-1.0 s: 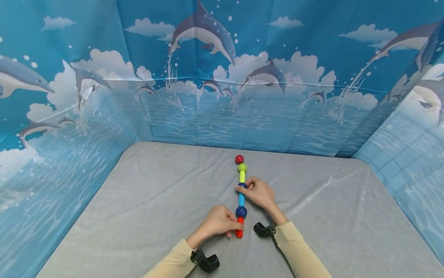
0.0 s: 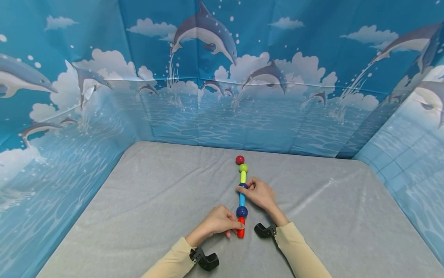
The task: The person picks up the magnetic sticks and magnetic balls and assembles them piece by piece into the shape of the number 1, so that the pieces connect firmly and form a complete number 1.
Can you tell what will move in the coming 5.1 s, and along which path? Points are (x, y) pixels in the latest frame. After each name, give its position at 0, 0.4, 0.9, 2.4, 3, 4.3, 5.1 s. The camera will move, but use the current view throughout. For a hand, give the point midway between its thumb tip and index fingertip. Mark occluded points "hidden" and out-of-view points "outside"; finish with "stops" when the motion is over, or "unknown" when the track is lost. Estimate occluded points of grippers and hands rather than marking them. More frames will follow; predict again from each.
left hand: (249, 228) (249, 228) (249, 228) (249, 227) (250, 227) (235, 187) (243, 161)
right hand: (249, 188) (249, 188) (249, 188) (249, 210) (250, 212) stops

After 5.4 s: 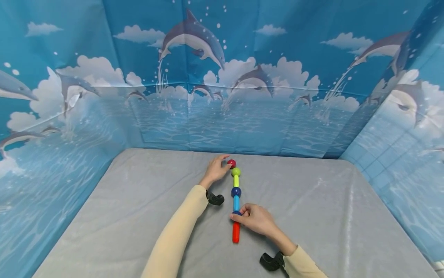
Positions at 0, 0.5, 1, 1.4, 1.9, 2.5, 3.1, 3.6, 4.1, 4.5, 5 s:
red magnetic ball: (232, 164) (232, 163) (231, 163) (230, 163) (228, 164) (226, 168) (223, 173) (221, 179) (219, 187) (216, 199) (221, 211)
left hand: (237, 160) (239, 160) (239, 161) (237, 161) (235, 163) (233, 166) (231, 173) (229, 178) (226, 187) (225, 198) (230, 210)

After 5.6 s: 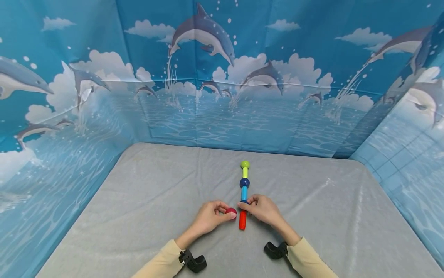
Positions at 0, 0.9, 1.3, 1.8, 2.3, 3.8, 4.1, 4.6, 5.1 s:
red magnetic ball: (231, 212) (237, 220) (237, 221) (239, 224) stops
left hand: (239, 213) (246, 221) (246, 223) stops

